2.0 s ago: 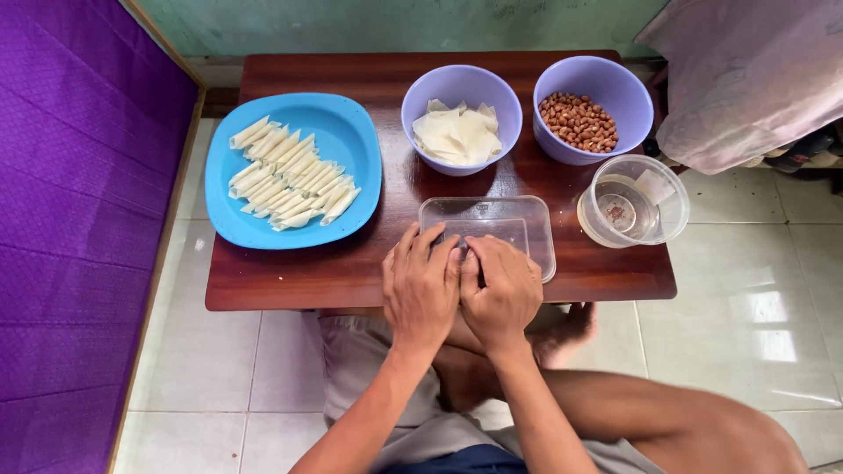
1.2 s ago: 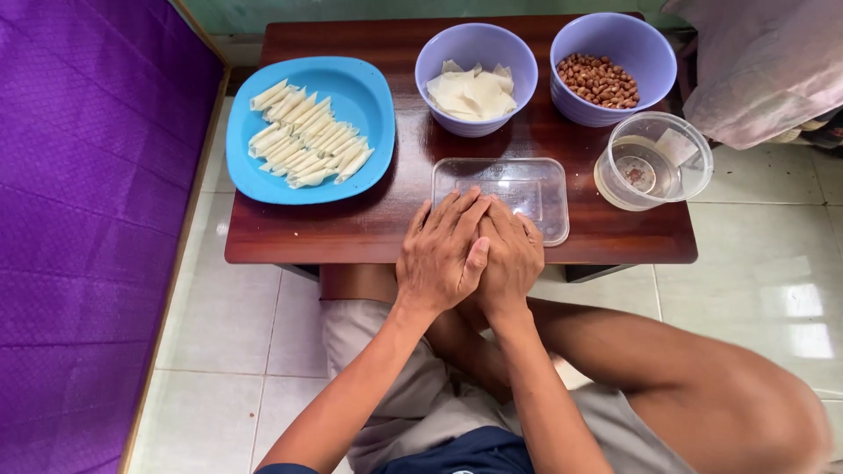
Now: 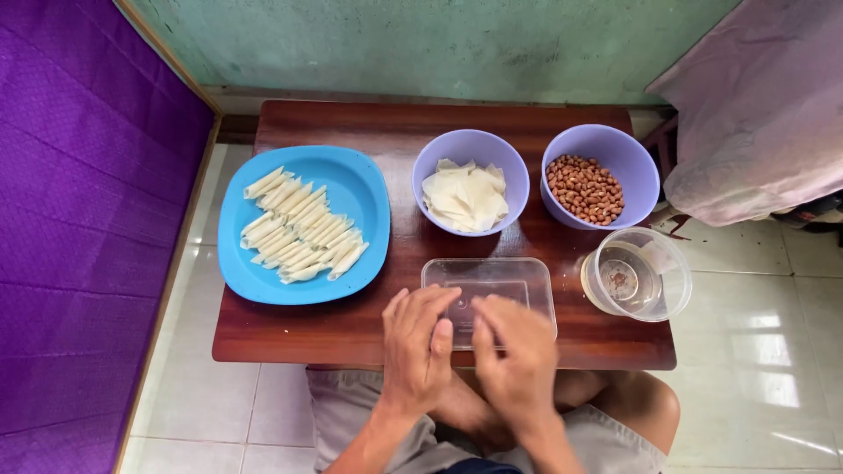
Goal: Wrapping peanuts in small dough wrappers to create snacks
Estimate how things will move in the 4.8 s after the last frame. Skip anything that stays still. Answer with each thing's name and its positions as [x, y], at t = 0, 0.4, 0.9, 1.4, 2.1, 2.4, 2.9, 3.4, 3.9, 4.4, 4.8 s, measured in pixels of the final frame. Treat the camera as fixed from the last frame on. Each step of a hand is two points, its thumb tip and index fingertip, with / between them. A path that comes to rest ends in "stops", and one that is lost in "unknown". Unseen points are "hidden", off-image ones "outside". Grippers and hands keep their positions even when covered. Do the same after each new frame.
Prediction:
small white dough wrapper: hidden hidden [505, 282] [511, 295] [486, 285] [484, 289] [507, 291] [509, 292] [494, 301] [491, 300] [499, 303]
left hand: [450, 325]/[459, 294] [422, 272]/[447, 242] [491, 277]/[493, 267] [467, 289]/[469, 284] [476, 301]/[475, 290] [480, 282]/[472, 266] [492, 299]/[492, 288] [491, 321]/[503, 317] [493, 306]/[492, 301] [494, 304]/[489, 272] [489, 305]/[489, 282]
right hand: [477, 324]/[475, 305] [482, 201]/[484, 205] [526, 280]/[514, 275] [528, 281]/[527, 274] [484, 289]/[485, 275] [485, 293]/[487, 271] [502, 295]/[498, 285] [526, 305]/[508, 294] [506, 314]/[519, 276] [498, 312]/[509, 278] [493, 319]/[497, 291]

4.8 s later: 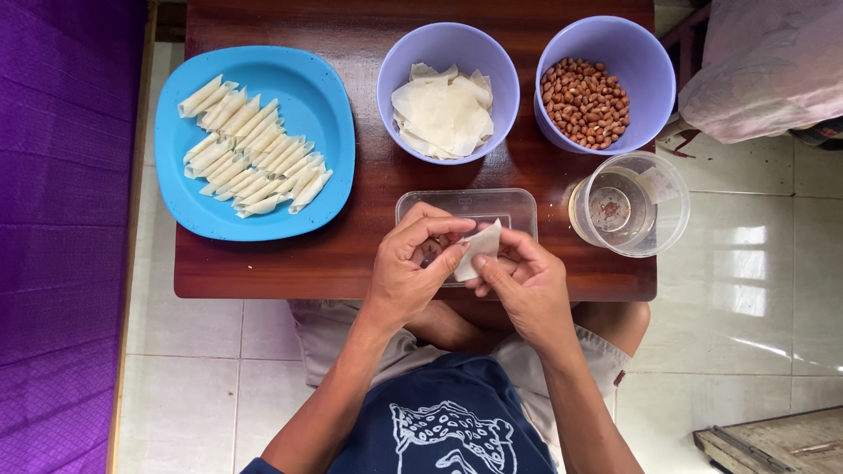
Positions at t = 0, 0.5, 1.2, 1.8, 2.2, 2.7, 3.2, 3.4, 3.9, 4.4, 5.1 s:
small white dough wrapper: [479, 249] [484, 251] [460, 225] [467, 223] [464, 218] [462, 218] [472, 246] stops
left hand: [470, 248]/[471, 223] [473, 243]/[476, 226] [444, 235]/[452, 223] [458, 234]/[455, 219] [455, 237]/[456, 223] [458, 240]/[456, 225] [508, 184]/[523, 164] [535, 155]/[552, 138] [548, 155]/[548, 153] [541, 160]/[550, 148] [543, 136]/[547, 130]
right hand: [476, 260]/[482, 229] [498, 244]/[490, 261] [473, 241]/[465, 235] [470, 231]/[467, 228] [472, 227]/[472, 224] [475, 227]/[475, 220] [598, 133]/[589, 112] [562, 143]/[567, 86] [564, 128]/[560, 120] [596, 105]/[583, 82] [607, 137]/[596, 131]

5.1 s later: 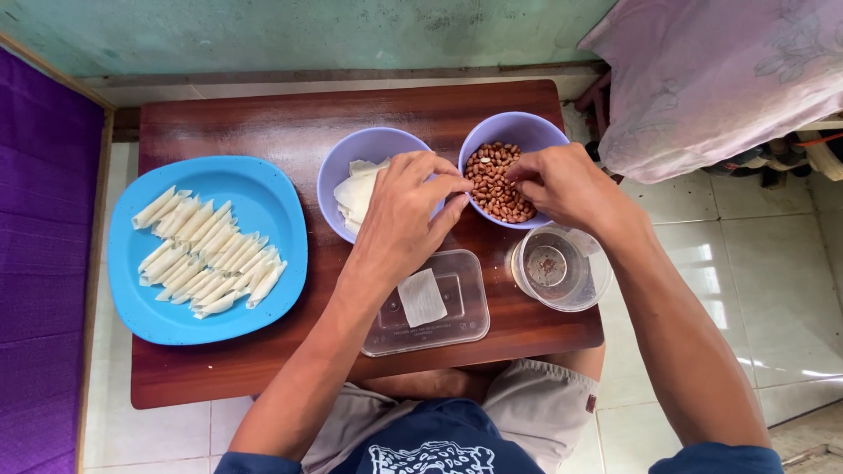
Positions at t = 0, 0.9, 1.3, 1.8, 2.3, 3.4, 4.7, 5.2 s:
small white dough wrapper: [421, 298] [415, 286] [419, 282] [419, 280] [418, 277] [418, 274] stops
left hand: [464, 197]/[467, 192] [407, 317]/[407, 309] [411, 312]/[411, 309] [412, 307]/[410, 307] [412, 304]/[412, 302] [413, 303]/[413, 298] [417, 301]/[415, 300] [419, 297]/[415, 297]
right hand: [523, 189]/[515, 185] [427, 309]/[421, 303] [418, 306]/[413, 303] [417, 310]/[412, 303] [417, 304]/[415, 294] [418, 298]/[418, 295] [422, 293]/[426, 295] [421, 291]/[424, 293]

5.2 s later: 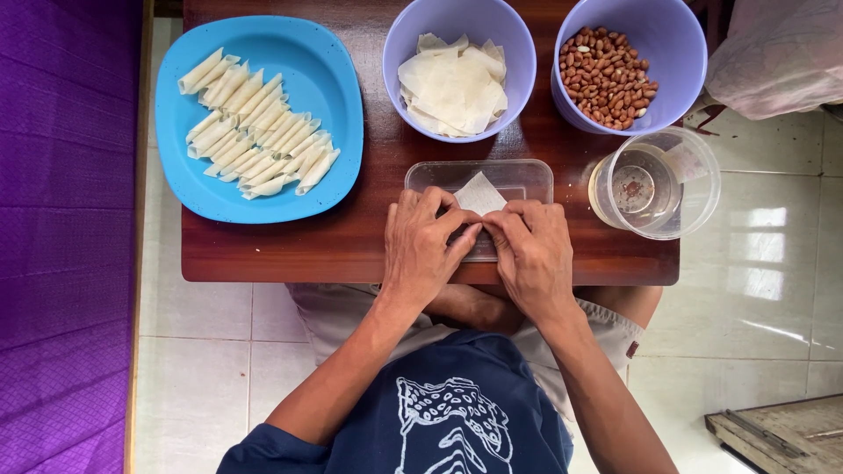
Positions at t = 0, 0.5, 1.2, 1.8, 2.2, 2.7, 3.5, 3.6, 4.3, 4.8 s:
small white dough wrapper: [479, 196] [478, 197] [478, 199] [476, 198] [478, 195] [479, 194] [483, 211] [484, 209] [472, 214] [501, 226]
left hand: [477, 226]/[473, 225] [477, 227]/[473, 223] [477, 227]/[471, 217] [474, 223]/[472, 215] [473, 218]/[471, 216] [472, 212]/[468, 210] [472, 221]/[465, 224] [474, 222]/[465, 224] [454, 211]/[457, 202] [482, 238]/[488, 215]
right hand: [483, 220]/[485, 223] [483, 221]/[482, 221] [486, 226]/[481, 221] [483, 216]/[482, 215] [483, 213]/[483, 212] [484, 206]/[482, 208] [483, 218]/[480, 220] [486, 219]/[482, 220] [478, 214]/[479, 211] [506, 222]/[488, 237]

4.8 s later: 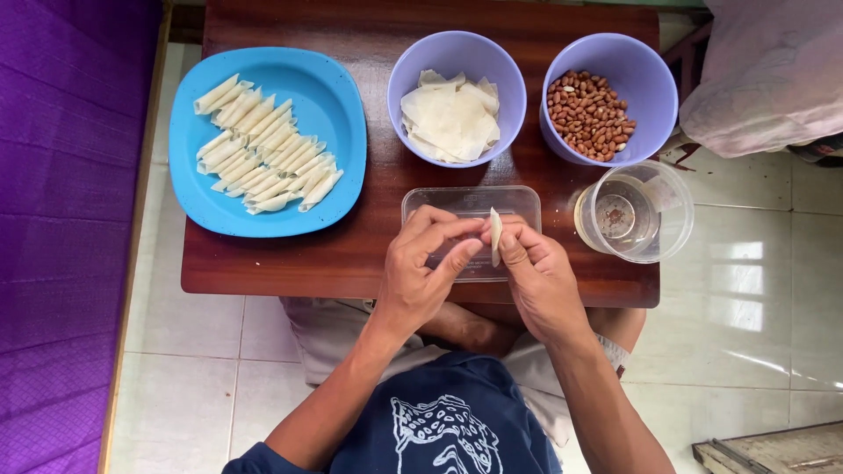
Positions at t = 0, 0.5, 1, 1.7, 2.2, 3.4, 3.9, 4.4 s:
small white dough wrapper: [495, 236] [489, 255] [478, 244] [482, 268] [494, 270] [532, 254] [559, 248] hidden
left hand: [478, 246]/[484, 224] [487, 258]/[490, 241] [486, 252]/[479, 243] [499, 291]/[496, 275] [495, 265]/[498, 260] [532, 280]/[540, 271] [525, 269]/[532, 268] [545, 258]/[570, 270]
right hand: [500, 232]/[483, 246] [492, 248]/[488, 264] [490, 255]/[483, 242] [491, 282]/[481, 298] [495, 279]/[489, 280] [532, 264]/[523, 261] [563, 255]/[545, 249] [526, 281]/[509, 276]

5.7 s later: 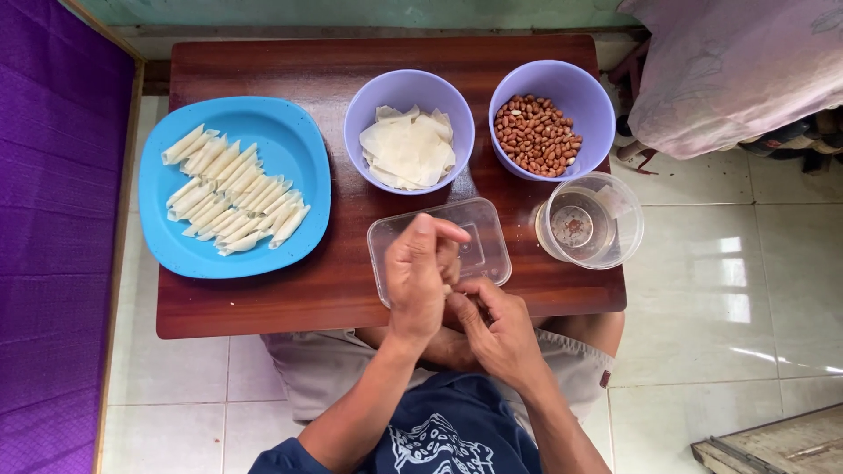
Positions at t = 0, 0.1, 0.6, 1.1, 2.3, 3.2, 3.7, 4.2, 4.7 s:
small white dough wrapper: [448, 290] [444, 291] [499, 241] [510, 240] [355, 286] [197, 254] [211, 255] [204, 256] [204, 256]
left hand: [421, 220]/[465, 238] [391, 211]/[440, 226] [485, 249]/[484, 284] [499, 268]/[481, 291] [243, 260]/[280, 250] [104, 288]/[168, 290] [136, 265]/[184, 261] [137, 265]/[187, 261] [300, 284]/[334, 290]
right hand: [452, 297]/[446, 298] [450, 299]/[443, 304] [493, 255]/[480, 258] [511, 248]/[494, 247] [364, 298]/[361, 296] [214, 246]/[226, 247] [222, 241]/[239, 248] [223, 236]/[231, 241] [412, 236]/[408, 234]

